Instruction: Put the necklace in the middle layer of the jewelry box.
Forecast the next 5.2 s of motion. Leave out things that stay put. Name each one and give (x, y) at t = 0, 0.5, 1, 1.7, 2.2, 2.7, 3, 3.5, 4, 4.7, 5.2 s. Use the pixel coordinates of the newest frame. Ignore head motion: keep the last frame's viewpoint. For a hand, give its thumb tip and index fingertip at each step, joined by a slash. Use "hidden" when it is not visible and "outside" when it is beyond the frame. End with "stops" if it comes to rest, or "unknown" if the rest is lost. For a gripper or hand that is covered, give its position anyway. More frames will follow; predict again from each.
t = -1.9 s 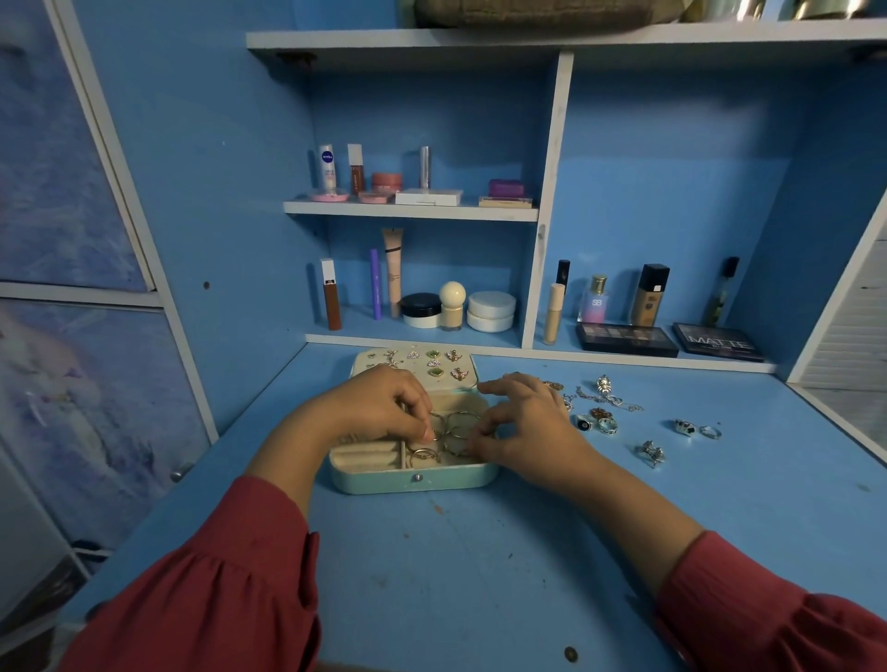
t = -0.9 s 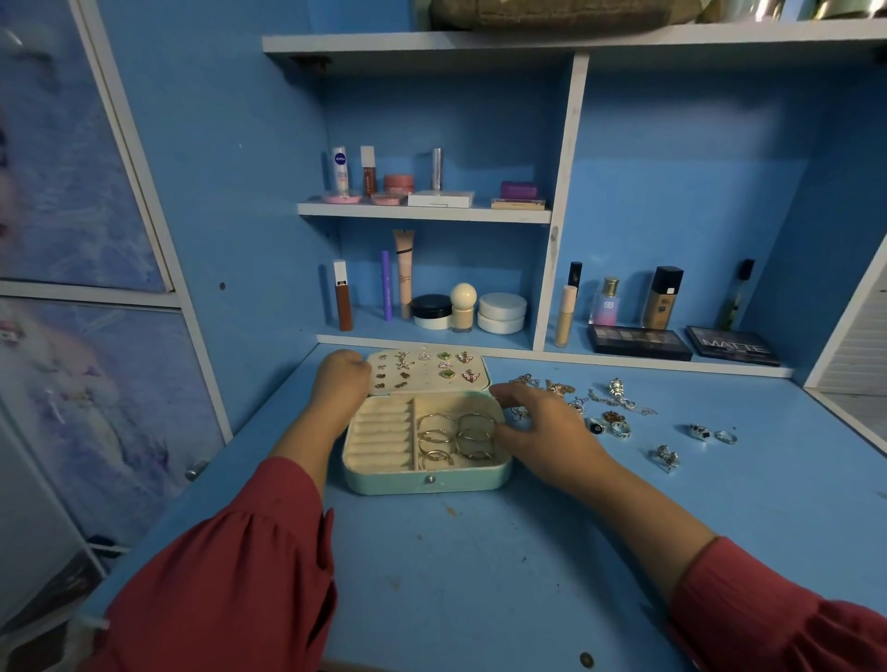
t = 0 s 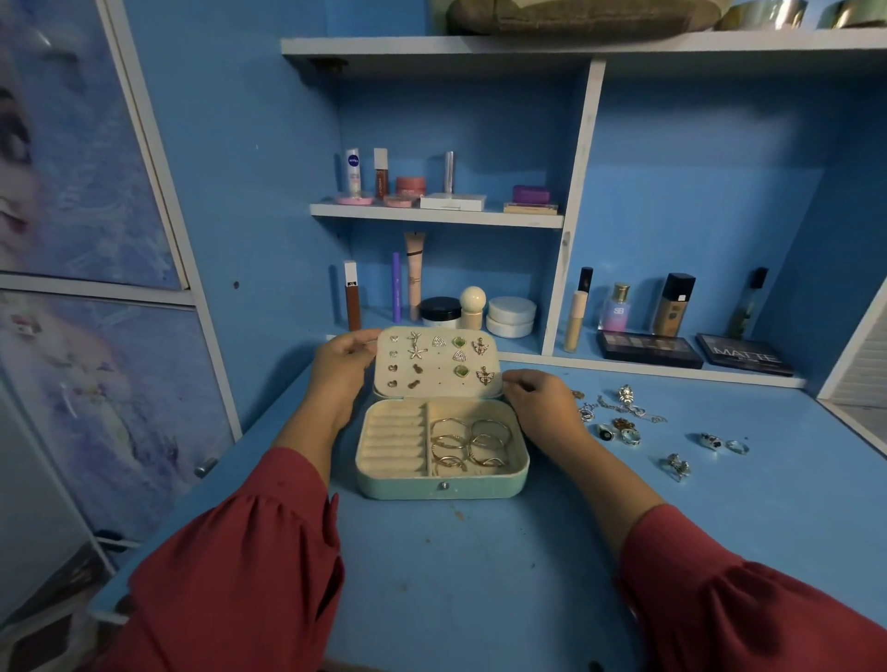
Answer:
mint green jewelry box: (441, 427) (442, 423) (442, 433) (442, 433) (443, 433) (443, 433) (443, 433) (444, 433) (457, 457) (475, 497) (479, 500)
thin chain necklace: hidden hidden hidden hidden (538, 416) (537, 416) (533, 409) (548, 382) (537, 378) (474, 353) (468, 369)
left hand: (372, 345)/(383, 334) (365, 342)/(374, 337) (381, 350)/(387, 351) (401, 377)/(403, 374) (392, 357)/(395, 357) (395, 356)/(399, 355) (394, 362)/(400, 356) (380, 385)/(387, 358) (384, 401)/(405, 371) (404, 421)/(421, 409) (423, 389)/(445, 378)
right hand: (511, 383)/(495, 377) (517, 364)/(505, 372) (519, 399)/(510, 395) (511, 416)/(515, 412) (591, 347)/(587, 356) (536, 410)/(533, 412) (530, 405)/(534, 417) (556, 356)/(545, 365) (541, 353)/(529, 365) (480, 319)/(470, 332) (475, 344)/(468, 359)

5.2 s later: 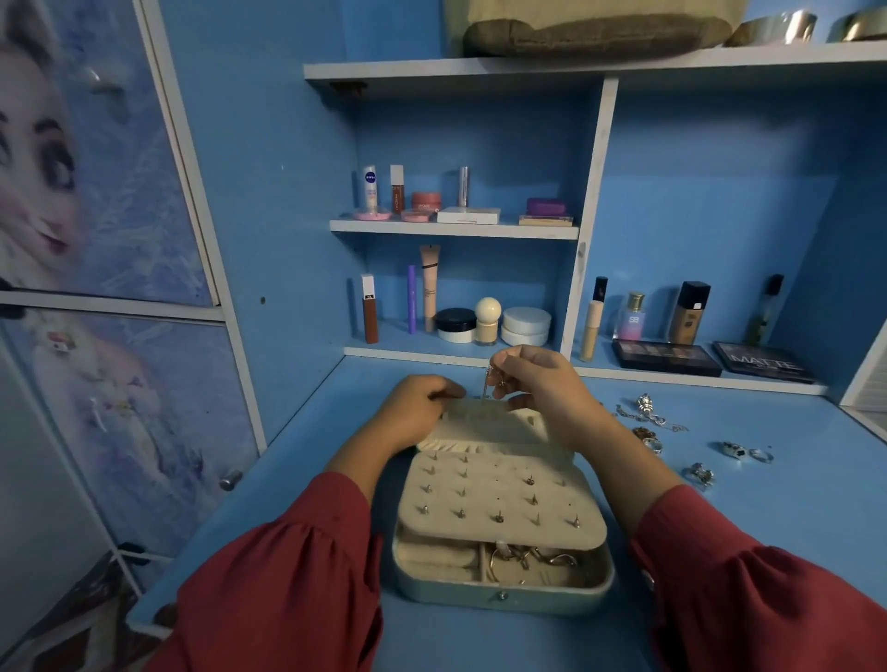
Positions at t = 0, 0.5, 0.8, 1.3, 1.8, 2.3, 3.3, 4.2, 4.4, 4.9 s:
thin chain necklace: (491, 380) (477, 380) (472, 386) (455, 401) (457, 406) (446, 412) (444, 421) (446, 430) (446, 429) (438, 426)
left hand: (443, 399)/(464, 389) (473, 388)/(475, 383) (462, 380)/(463, 378) (445, 385)/(453, 390) (447, 396)/(452, 397) (427, 395)/(434, 401) (427, 418)/(429, 417) (440, 436)/(427, 437) (452, 414)/(427, 440) (438, 386)/(426, 424)
right hand: (496, 355)/(489, 369) (484, 358)/(475, 369) (486, 368)/(482, 378) (473, 385)/(474, 375) (471, 389)/(470, 383) (472, 415)/(453, 410) (466, 426)/(450, 429) (444, 444)/(454, 445) (450, 433)/(453, 442) (444, 444)/(454, 439)

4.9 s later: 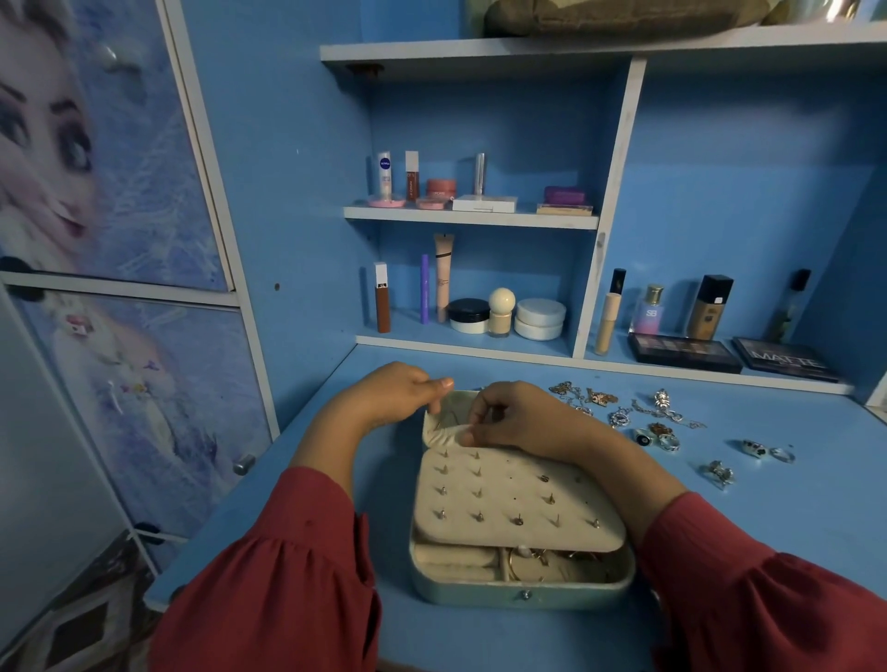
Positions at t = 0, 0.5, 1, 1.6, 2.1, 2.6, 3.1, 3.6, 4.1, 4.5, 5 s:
dark chain necklace: (581, 406) (581, 406) (581, 406) (581, 406) (581, 406) (581, 406) (581, 406) (581, 406) (581, 406) (586, 399) (569, 384)
left hand: (451, 376)/(438, 414) (462, 391)/(447, 429) (459, 384)/(439, 431) (456, 384)/(436, 430) (459, 378)/(451, 417) (466, 380)/(459, 425) (483, 379)/(476, 383) stops
right hand: (456, 434)/(467, 430) (460, 431)/(466, 429) (460, 424)/(466, 426) (461, 423)/(463, 417) (482, 401)/(494, 415) (478, 409)/(487, 419) (590, 372)/(588, 386) (610, 383)/(603, 382) (627, 390)/(615, 385) (598, 379)/(596, 377) (581, 371)/(570, 381)

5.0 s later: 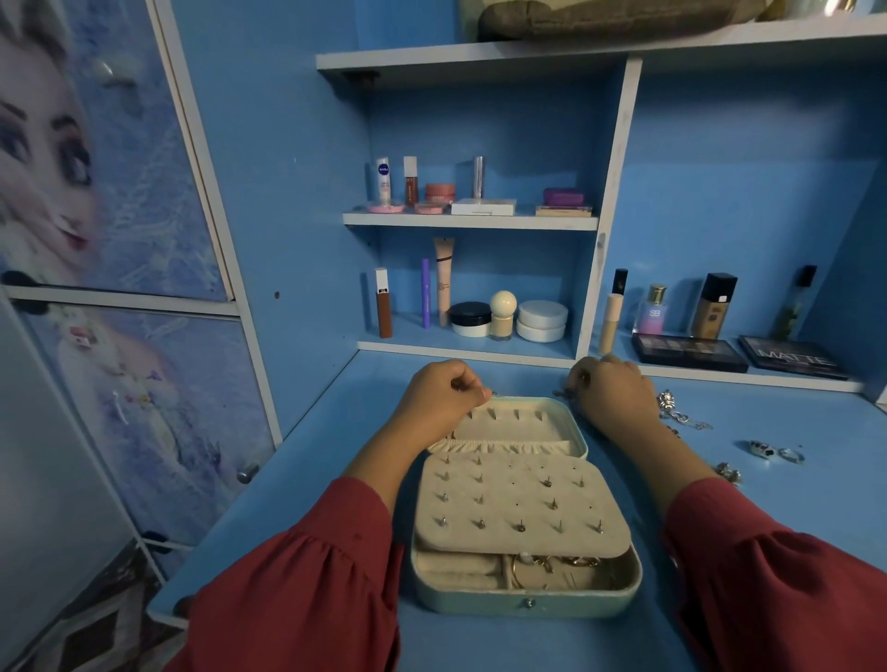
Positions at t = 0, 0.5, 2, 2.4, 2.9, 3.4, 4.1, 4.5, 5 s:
dark chain necklace: (571, 388) (573, 358) (460, 410) (459, 415) (463, 423) (472, 430) (458, 427) stops
left hand: (486, 388)/(481, 393) (484, 383)/(478, 388) (438, 394)/(447, 393) (427, 399)/(444, 399) (461, 392)/(449, 408) (460, 425)/(467, 431) (472, 384)/(446, 437) (466, 389)/(440, 429) (472, 403)/(468, 423)
right hand: (584, 374)/(573, 384) (592, 301)/(584, 307) (484, 409)/(468, 408) (482, 415)/(466, 417) (485, 401)/(479, 407) (486, 429)/(488, 436) (456, 439)/(463, 441) (458, 431)/(466, 425) (459, 435)/(470, 444)

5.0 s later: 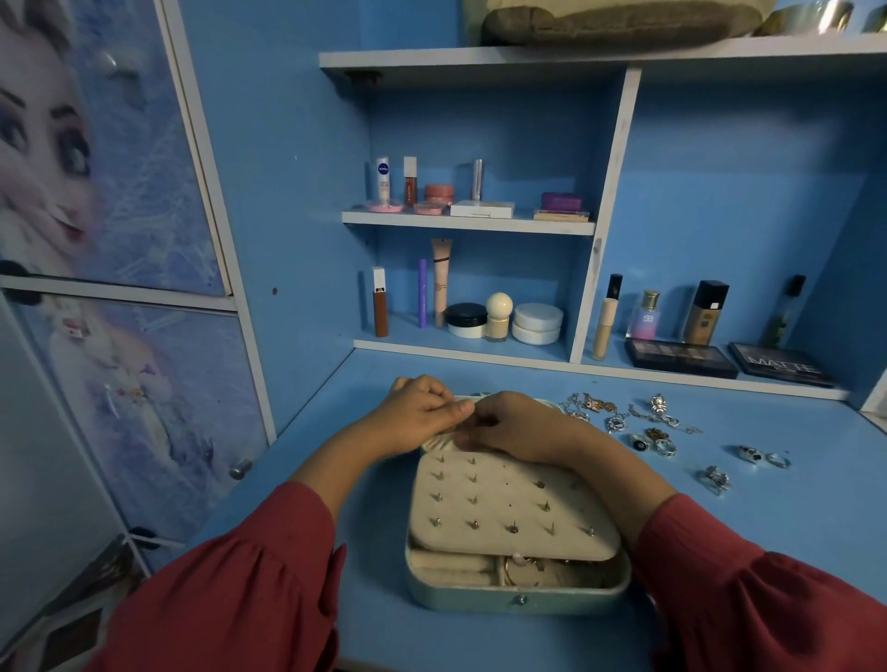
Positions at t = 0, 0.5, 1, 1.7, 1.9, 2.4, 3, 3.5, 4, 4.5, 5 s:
silver pendant necklace: (574, 402) (574, 402) (574, 402) (574, 402) (574, 402) (574, 402) (574, 402) (574, 402) (578, 399) (582, 396) (558, 342)
left hand: (467, 402)/(463, 423) (449, 381)/(446, 424) (464, 406)/(464, 426) (445, 381)/(448, 416) (448, 387)/(449, 406) (447, 387)/(450, 413) (445, 387)/(445, 400) (467, 382)/(473, 390) (461, 364)/(465, 368) (462, 365)/(465, 368) (476, 361)/(481, 359)
right hand: (454, 434)/(464, 443) (445, 443)/(449, 443) (452, 445)/(462, 442) (462, 432)/(457, 432) (453, 434)/(439, 425) (457, 431)/(445, 430) (463, 424)/(453, 426) (585, 390)/(575, 403) (570, 395)/(585, 403) (607, 344)/(590, 350) (589, 271)/(575, 282)

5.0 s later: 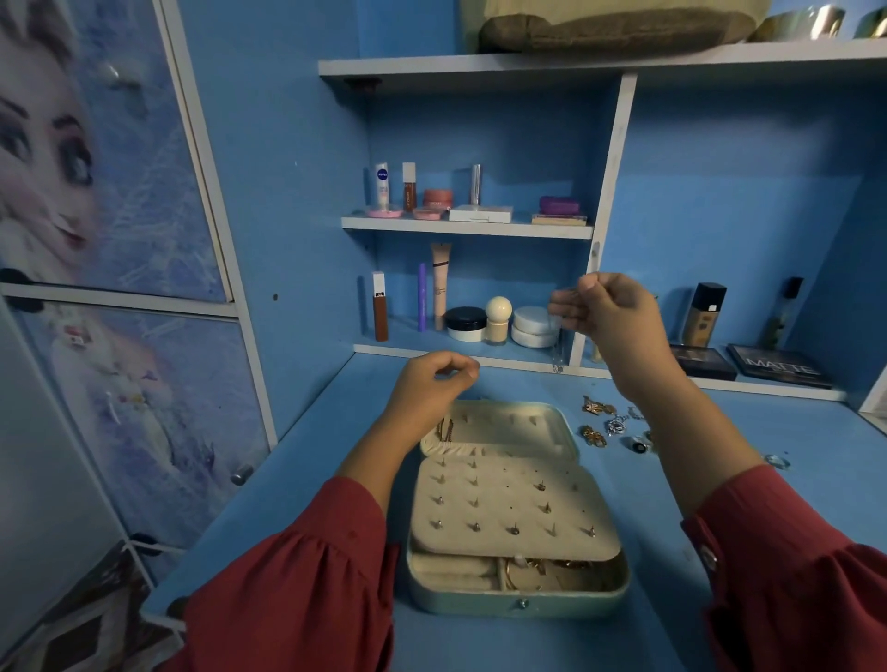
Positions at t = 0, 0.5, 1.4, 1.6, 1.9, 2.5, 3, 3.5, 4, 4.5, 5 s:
silver pendant necklace: (557, 346) (494, 364) (488, 389) (494, 381) (505, 377) (498, 370) (514, 395) (480, 401) (477, 422) stops
left hand: (476, 365)/(481, 363) (494, 386)/(497, 380) (485, 377)/(485, 358) (468, 365)/(474, 353) (437, 346)/(450, 332) (461, 366)/(470, 361) (498, 401)/(502, 383) (477, 366)/(481, 371) (458, 390)/(462, 399) (457, 393)/(466, 390) (470, 404)/(475, 409)
right hand: (587, 275)/(574, 286) (539, 313)/(524, 317) (501, 373)/(503, 378) (510, 371)/(510, 374) (532, 356)/(530, 359) (546, 337)/(545, 338) (513, 345)/(516, 340) (496, 373)/(497, 364) (501, 408)/(490, 410) (499, 418)/(488, 424) (495, 417)/(500, 422)

